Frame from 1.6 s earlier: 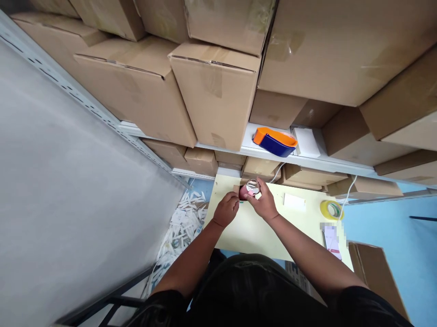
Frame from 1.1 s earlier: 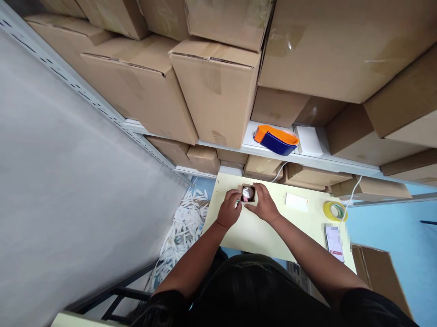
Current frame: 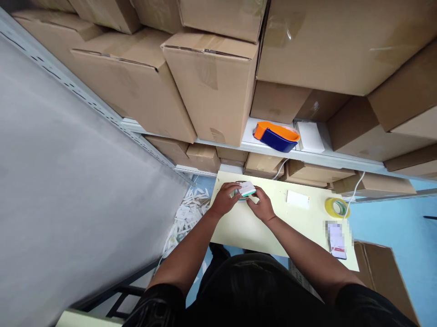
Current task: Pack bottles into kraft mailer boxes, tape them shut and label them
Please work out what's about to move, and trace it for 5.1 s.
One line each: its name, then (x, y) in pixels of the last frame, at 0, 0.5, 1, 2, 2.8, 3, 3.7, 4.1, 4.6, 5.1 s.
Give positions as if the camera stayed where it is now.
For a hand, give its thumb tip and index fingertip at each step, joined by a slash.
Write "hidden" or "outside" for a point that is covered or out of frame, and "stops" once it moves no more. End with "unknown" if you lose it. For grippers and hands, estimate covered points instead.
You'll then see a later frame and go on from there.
green and white bottle carton: (246, 192) (243, 191) (244, 193) (235, 183) (231, 178) stops
left hand: (239, 194)/(242, 188) (240, 196)/(241, 187) (239, 198)/(244, 194) (234, 192)/(233, 179) (224, 191)/(220, 179) (218, 205)/(216, 198) (217, 226)/(218, 219) (221, 232)/(219, 224) (213, 249)/(210, 241) (225, 239)/(223, 233)
right hand: (248, 198)/(248, 190) (249, 195)/(246, 194) (249, 199)/(248, 203) (235, 196)/(237, 181) (234, 195)/(241, 184) (246, 207)/(250, 197) (258, 220)/(258, 213) (261, 216)/(258, 209) (262, 200)/(258, 192) (275, 147)/(282, 144)

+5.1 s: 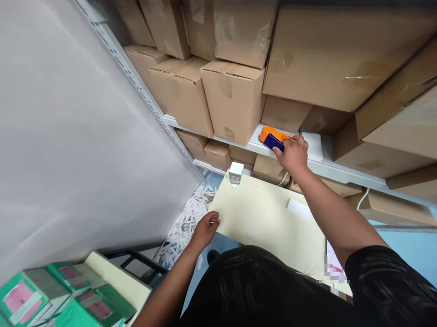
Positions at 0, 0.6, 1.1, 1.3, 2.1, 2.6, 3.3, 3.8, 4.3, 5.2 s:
orange and blue tape dispenser: (276, 140) (278, 226) (284, 227) stops
kraft mailer box with white labels: hidden hidden hidden hidden hidden hidden hidden hidden (171, 324) (238, 219)
left hand: (220, 220)/(219, 216) (226, 223)/(227, 219) (215, 239)/(215, 236) (194, 266)/(194, 260) outside unknown
right hand: (274, 148)/(281, 148) (279, 234)/(279, 229) (259, 227)/(258, 223) (228, 232)/(227, 228) outside outside outside outside (226, 286)/(233, 266) (263, 229)/(261, 233)

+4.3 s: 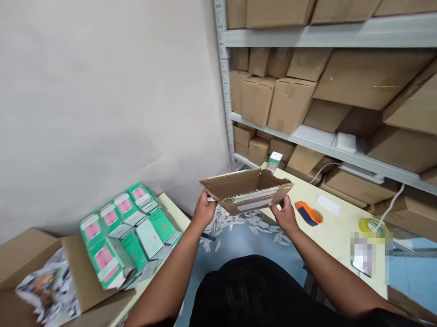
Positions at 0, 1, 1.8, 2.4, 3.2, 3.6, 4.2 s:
orange and blue tape dispenser: (309, 213) (309, 213) (309, 213) (306, 211) (282, 185) (277, 184) (275, 185)
kraft mailer box with white labels: (247, 191) (276, 177) (279, 177) (280, 179) (269, 175) stops
left hand: (216, 199)/(214, 192) (264, 170)/(266, 168) (262, 180)/(267, 171) (266, 177)/(271, 178) (268, 164)/(272, 172) stops
right hand: (269, 202)/(274, 197) (295, 192)/(291, 199) (295, 194)/(297, 191) (302, 205)/(305, 207) (282, 172)/(286, 182) (276, 174)/(282, 182) (276, 175)/(281, 183)

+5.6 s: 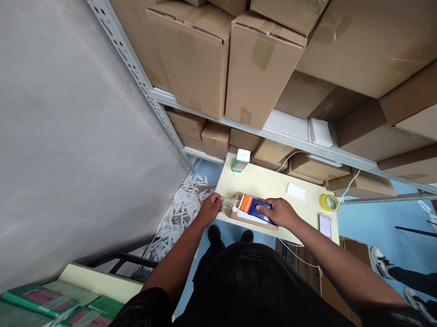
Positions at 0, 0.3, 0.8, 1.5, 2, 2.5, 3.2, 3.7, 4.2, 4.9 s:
orange and blue tape dispenser: (254, 207) (253, 207) (254, 207) (259, 205) (300, 215) (306, 224) (289, 220) (288, 224) (281, 223) (308, 224)
kraft mailer box with white labels: (250, 216) (250, 216) (254, 217) (261, 214) (269, 206) (270, 206) (269, 208) (268, 211) (267, 213) (271, 210)
left hand: (225, 199)/(224, 204) (225, 197)/(223, 203) (231, 205)/(233, 199) (244, 219)/(247, 194) (245, 216)/(247, 191) (244, 218)/(246, 194) stops
right hand: (256, 207)/(263, 213) (256, 206)/(263, 211) (254, 206)/(263, 211) (257, 204)/(263, 208) (298, 213)/(309, 224) (302, 221)/(311, 228) (280, 214)/(288, 219) (281, 220)/(285, 220) (279, 218)/(282, 216) (312, 228)/(311, 232)

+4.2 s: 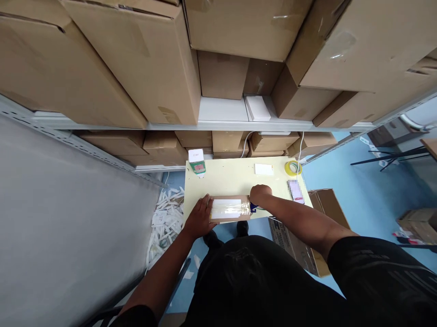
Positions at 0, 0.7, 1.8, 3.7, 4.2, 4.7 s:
orange and blue tape dispenser: (254, 207) (278, 197) (274, 193) stops
kraft mailer box with white labels: (229, 209) (230, 205) (238, 194) (234, 223) outside outside
left hand: (219, 223)/(214, 199) (218, 220)/(212, 197) (222, 209)/(218, 201) (212, 253)/(203, 243) outside unknown
right hand: (253, 203)/(255, 200) (282, 199)/(283, 202) (255, 202)/(254, 198) unknown

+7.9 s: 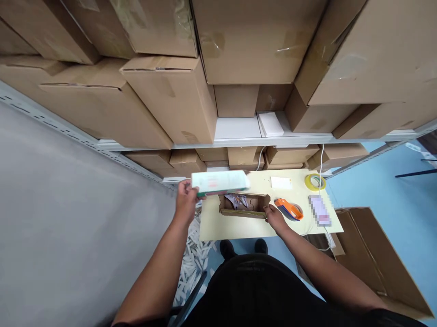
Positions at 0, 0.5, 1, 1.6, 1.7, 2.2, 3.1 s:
green and white bottle carton: (220, 183) (242, 203) (246, 207) (239, 210) (236, 212) (233, 209) (243, 205)
left hand: (198, 187)/(192, 183) (222, 202)/(216, 200) (229, 207)/(224, 203) (225, 212)/(220, 202) (221, 214)/(217, 203) (218, 212)/(215, 203) (230, 200)/(227, 202)

